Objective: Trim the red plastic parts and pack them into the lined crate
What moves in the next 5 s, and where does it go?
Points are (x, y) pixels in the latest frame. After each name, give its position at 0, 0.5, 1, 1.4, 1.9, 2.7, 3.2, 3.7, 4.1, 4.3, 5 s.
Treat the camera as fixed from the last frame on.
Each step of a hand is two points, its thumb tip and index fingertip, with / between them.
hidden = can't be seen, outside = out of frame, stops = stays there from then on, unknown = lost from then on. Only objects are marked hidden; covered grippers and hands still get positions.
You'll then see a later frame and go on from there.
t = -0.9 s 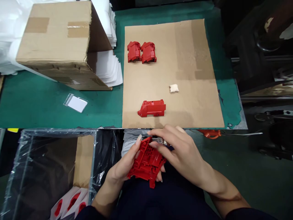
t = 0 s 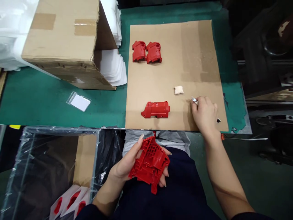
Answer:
red plastic housing half: (150, 163) (147, 148) (140, 140) (142, 144) (147, 153) (152, 150) (161, 116) (155, 112) (155, 112) (152, 111) (153, 111)
red plastic housing half: (156, 110) (155, 113) (146, 135) (147, 138) (151, 152) (154, 138) (163, 111) (157, 106) (157, 106) (154, 105) (153, 105)
small cream cloth pad: (179, 90) (179, 90) (179, 90) (179, 90) (179, 90) (179, 90) (179, 90) (173, 93) (166, 107) (161, 105) (162, 108)
left hand: (143, 135)/(170, 154) (138, 127)/(157, 138) (122, 124)/(143, 122) (124, 124)/(144, 123) (134, 131)/(152, 127) (166, 159)/(153, 132) (144, 119)/(144, 114) (145, 96)/(149, 104) stops
right hand: (192, 102)/(192, 104) (165, 106)/(169, 117) (159, 141)/(157, 154) (158, 146)/(158, 159) (168, 169)/(152, 160) (156, 152)/(159, 135) (163, 124)/(168, 114) (177, 91)/(174, 92) (164, 106)/(161, 108) (163, 106)/(163, 111) (163, 107)/(165, 114)

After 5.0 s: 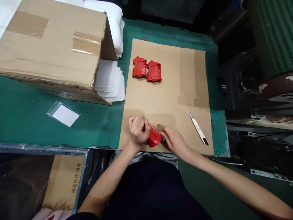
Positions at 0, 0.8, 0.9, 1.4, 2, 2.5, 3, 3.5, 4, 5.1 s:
small cream cloth pad: (161, 133) (162, 131) (160, 129) hidden hidden hidden (169, 134) (167, 137) (163, 131) (163, 133)
right hand: (162, 132)/(164, 138) (163, 131)/(160, 136) (162, 130)/(159, 134) (162, 145)/(159, 131) (162, 144)/(158, 133) (163, 144)/(160, 134) (174, 135)/(172, 125) (174, 132)/(172, 129) (167, 131)/(163, 131) (162, 133)/(158, 132)

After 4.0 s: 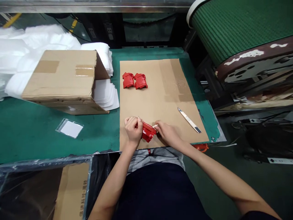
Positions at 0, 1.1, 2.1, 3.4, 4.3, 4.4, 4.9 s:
red plastic housing half: (147, 134) (147, 133) (146, 135) (137, 137) (152, 133) (152, 132) (155, 132)
red plastic housing half: (149, 129) (148, 128) (148, 130) (138, 131) (152, 131) (153, 130) (155, 127)
small cream cloth pad: (155, 126) (156, 128) (153, 127) (148, 138) (154, 125) (155, 124) (158, 128)
left hand: (139, 119)/(142, 126) (136, 119)/(142, 125) (137, 119)/(142, 126) (137, 140)/(122, 132) (152, 139)/(151, 125) (151, 138)/(151, 125) (152, 136)/(152, 126)
right hand: (159, 125)/(157, 127) (155, 128)/(152, 129) (154, 129)/(153, 132) (150, 138)/(147, 138) (157, 125)/(152, 125) (157, 125)/(153, 126) (159, 127)/(158, 128)

